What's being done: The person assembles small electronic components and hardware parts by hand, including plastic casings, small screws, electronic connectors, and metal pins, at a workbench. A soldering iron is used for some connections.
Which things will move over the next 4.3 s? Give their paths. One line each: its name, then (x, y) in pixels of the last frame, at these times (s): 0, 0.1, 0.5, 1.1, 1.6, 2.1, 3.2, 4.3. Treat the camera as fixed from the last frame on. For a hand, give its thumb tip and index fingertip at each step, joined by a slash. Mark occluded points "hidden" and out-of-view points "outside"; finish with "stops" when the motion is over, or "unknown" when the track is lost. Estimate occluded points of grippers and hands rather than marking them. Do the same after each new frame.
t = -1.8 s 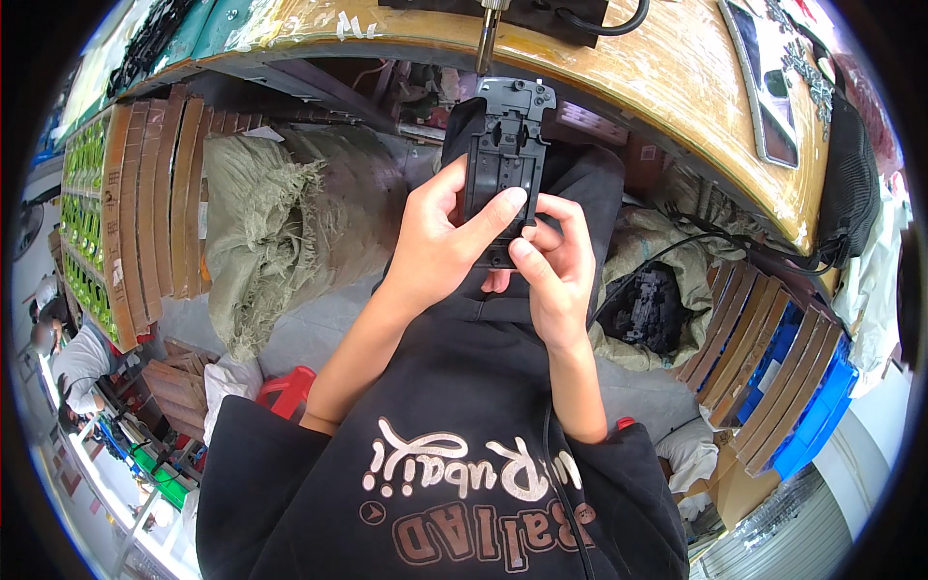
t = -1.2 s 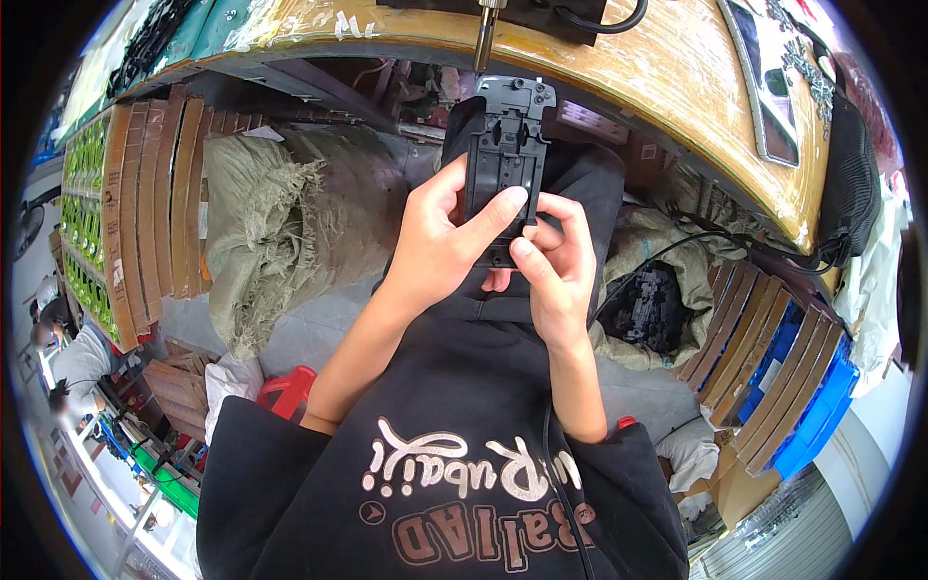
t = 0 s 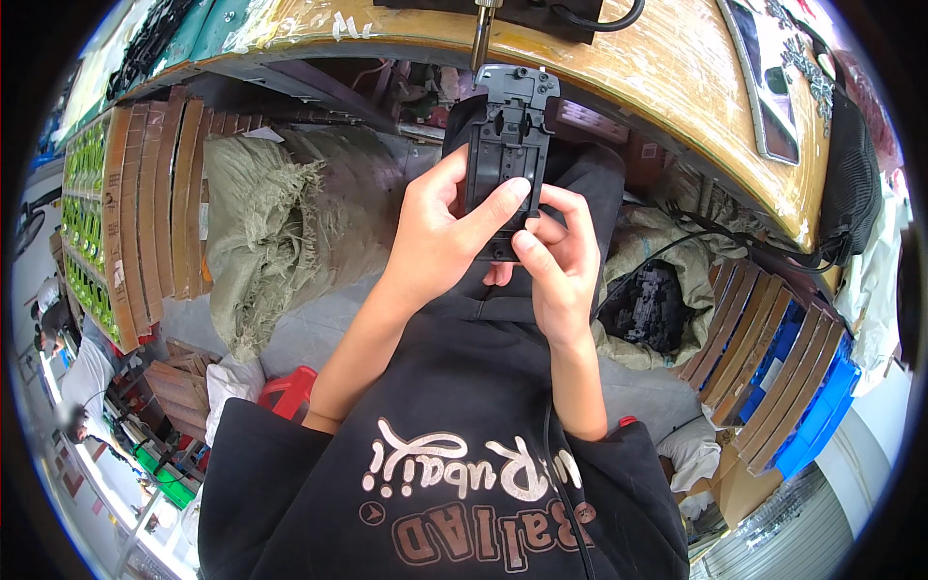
black plastic toy car chassis: (509, 157) (511, 158) (562, 189) (690, 330) (701, 314) (756, 263) (755, 274) (629, 354)
right hand: (516, 237)/(528, 193) (519, 239)/(530, 193) (545, 260)/(552, 224) (654, 352)/(649, 291) (679, 330)/(681, 294) (734, 289)/(744, 288) (731, 293)/(744, 299) (608, 365)/(565, 368)

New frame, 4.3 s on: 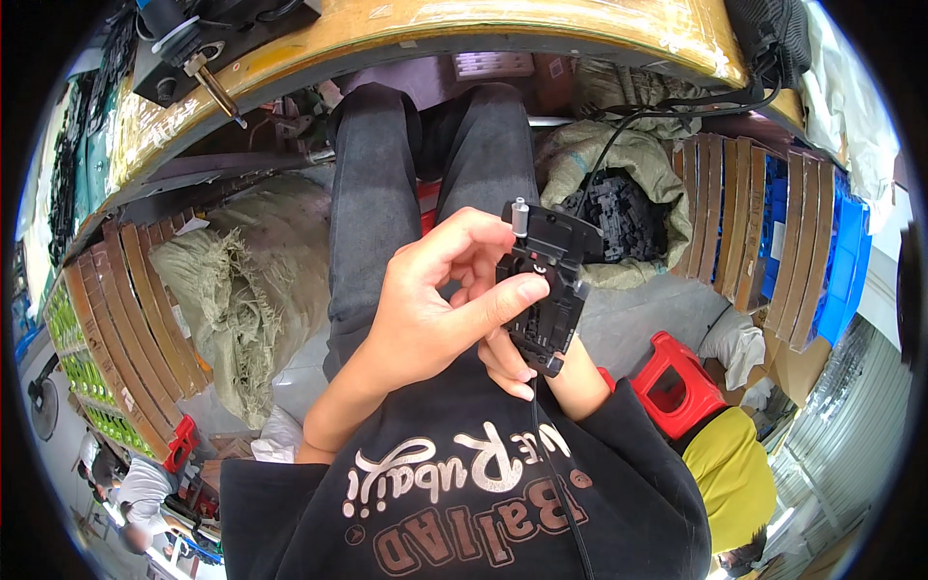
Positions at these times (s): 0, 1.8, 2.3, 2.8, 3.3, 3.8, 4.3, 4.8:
black plastic toy car chassis: (545, 290) (523, 294) (520, 292) (517, 288) (513, 275) (609, 213) hidden hidden
left hand: (532, 287)/(512, 252) (517, 305)/(495, 267) (513, 300)/(493, 264) (512, 294)/(489, 262) (513, 271)/(493, 244) (473, 218)/(458, 189) (284, 236)/(282, 223) (230, 340)/(229, 336)
right hand: (535, 309)/(485, 330) (553, 301)/(608, 234) (546, 297)/(599, 233) (542, 295)/(587, 233) (554, 264)/(586, 216) (599, 245)/(607, 245) (622, 240)/(636, 237) (682, 204)/(695, 188)

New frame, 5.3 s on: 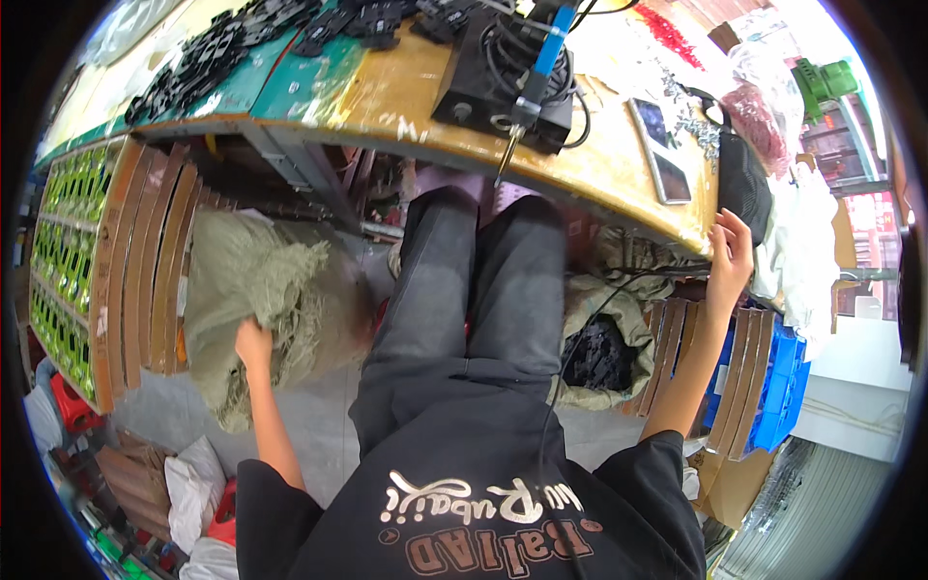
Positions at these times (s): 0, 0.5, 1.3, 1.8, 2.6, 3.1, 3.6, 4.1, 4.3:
black plastic toy car chassis: hidden hidden hidden hidden (317, 22) (369, 43) (515, 277) (521, 290) (521, 311)
green woven sack: (273, 304) (260, 314) (257, 315) (243, 318) (289, 292) stops
left hand: (257, 322)/(252, 325) (270, 365)/(261, 357) (261, 326)/(253, 314) (239, 287)/(237, 285) (326, 41)/(290, 40) (387, 78)/(365, 65) (517, 303)/(506, 296) (502, 318)/(493, 305) (496, 318)/(491, 308)
right hand: (717, 226)/(722, 212) (692, 145)/(692, 139) (696, 137)/(697, 137) (692, 151)/(695, 149) (690, 158)/(689, 151) (698, 156)/(698, 153) (537, 314)/(541, 303) (574, 290)/(586, 284) (585, 280)/(594, 279)

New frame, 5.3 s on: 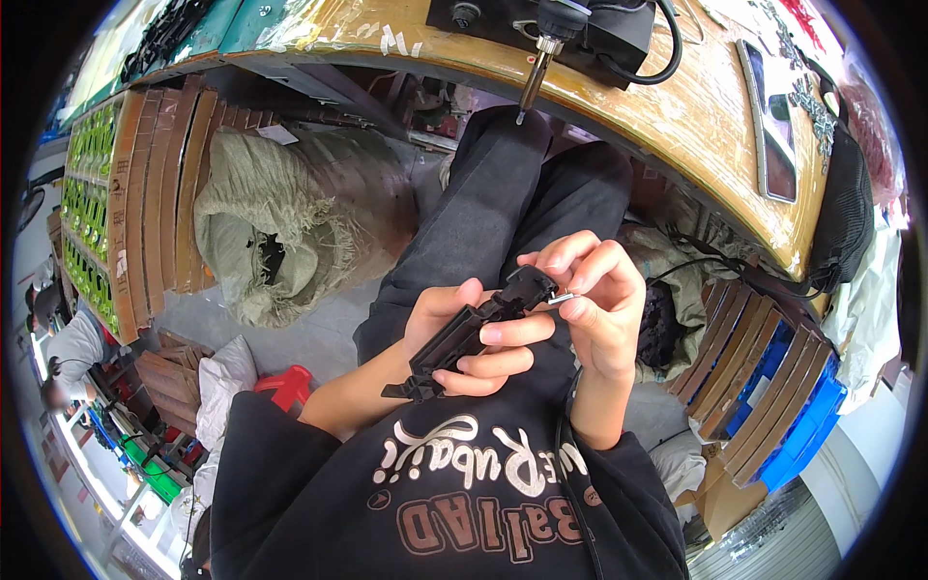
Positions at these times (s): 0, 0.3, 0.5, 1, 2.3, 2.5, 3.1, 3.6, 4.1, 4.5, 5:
black plastic toy car chassis: (471, 329) (515, 339) (538, 306) (535, 317) (486, 341) (492, 334) (507, 246) (504, 220) (502, 212) (504, 214) (497, 205)
small metal pin: (561, 299) (579, 299) (599, 295) (573, 301) hidden hidden hidden hidden hidden hidden hidden
left hand: (471, 276)/(554, 310) (527, 346)/(560, 303) (550, 345)/(538, 304) (555, 336)/(553, 296) (491, 306)/(552, 318) (500, 298)/(561, 311) (511, 213)/(517, 183) (501, 182)/(516, 148) (499, 173)/(514, 138) (507, 177)/(512, 145) (498, 171)/(503, 144)
right hand: (561, 308)/(579, 290) (568, 313)/(586, 295) (596, 314)/(612, 294) (568, 312)/(594, 293) (564, 323)/(563, 301) (568, 296)/(564, 274) (500, 297)/(501, 264) (501, 254)/(499, 228) (497, 249)/(495, 223) (501, 249)/(499, 222) (493, 235)/(491, 214)

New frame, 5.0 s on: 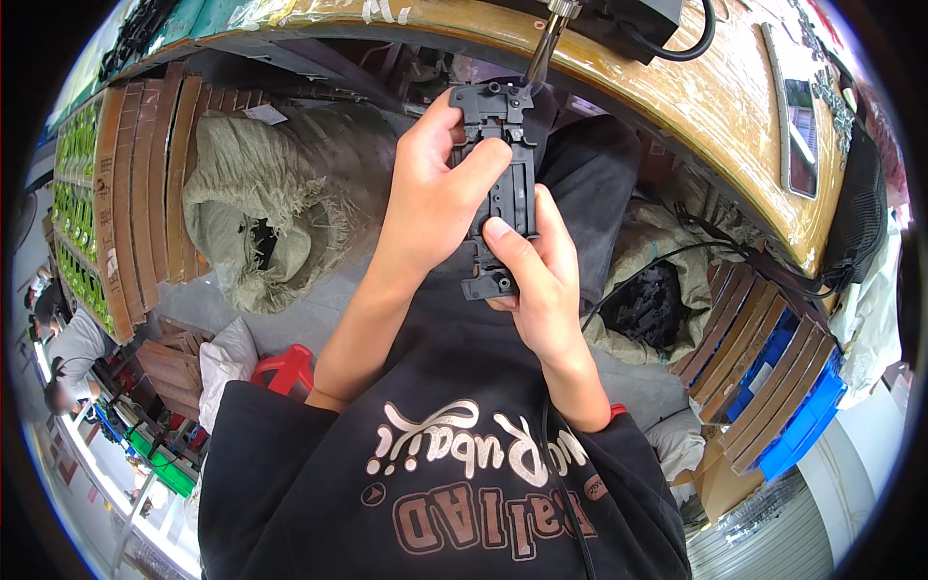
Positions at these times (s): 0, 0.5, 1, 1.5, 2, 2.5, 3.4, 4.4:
black plastic toy car chassis: (497, 188) (502, 189) (504, 189) (502, 190) (513, 217) (536, 201) (590, 144) (637, 185)
left hand: (499, 150)/(503, 119) (500, 143)/(519, 110) (498, 137)/(518, 106) (497, 143)/(517, 108) (509, 180)/(530, 144) (534, 169)/(532, 176) (556, 226)/(514, 247) (592, 263)/(550, 273)
right hand: (493, 224)/(491, 198) (500, 225)/(499, 195) (499, 225)/(499, 202) (499, 231)/(499, 209) (500, 260)/(506, 226) (519, 257)/(525, 212) (581, 199)/(579, 138) (608, 248)/(625, 187)

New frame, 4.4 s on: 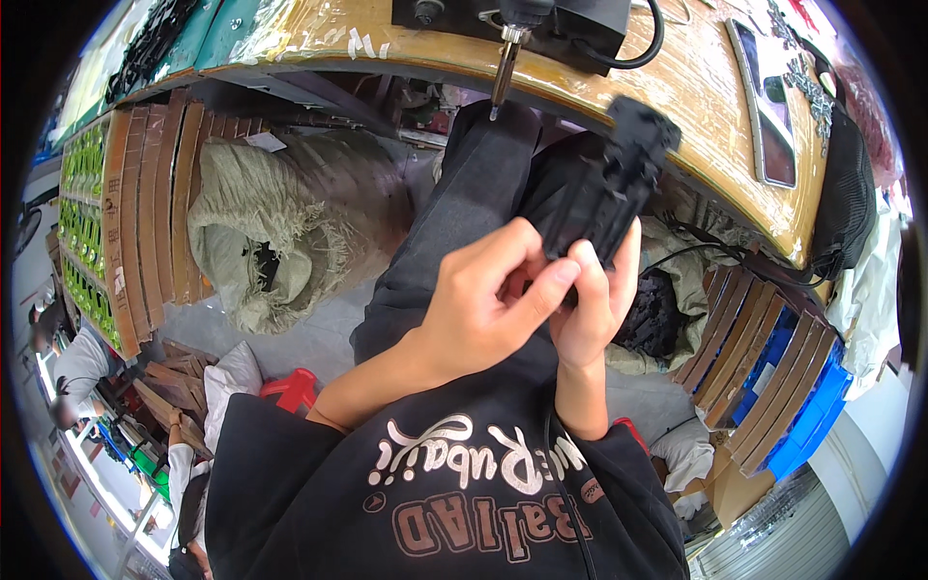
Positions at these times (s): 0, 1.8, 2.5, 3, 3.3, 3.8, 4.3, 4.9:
black plastic toy car chassis: hidden hidden hidden hidden hidden (171, 301) (395, 243) (500, 336)
small metal pin: hidden hidden hidden hidden hidden hidden (636, 267) (586, 281)
left hand: (567, 267)/(528, 279) (247, 248)/(247, 250) (309, 231)/(295, 221) (312, 241)/(301, 233) (267, 253)/(265, 257) (152, 325)/(157, 322) (289, 237)/(306, 224) (452, 438)/(449, 429)
right hand: (582, 252)/(597, 195) (652, 328)/(646, 335) (842, 257)/(848, 246) (789, 93)/(790, 91) (795, 101)/(798, 104) (840, 135)/(843, 125) (642, 272)/(659, 261) (600, 284)/(594, 274)

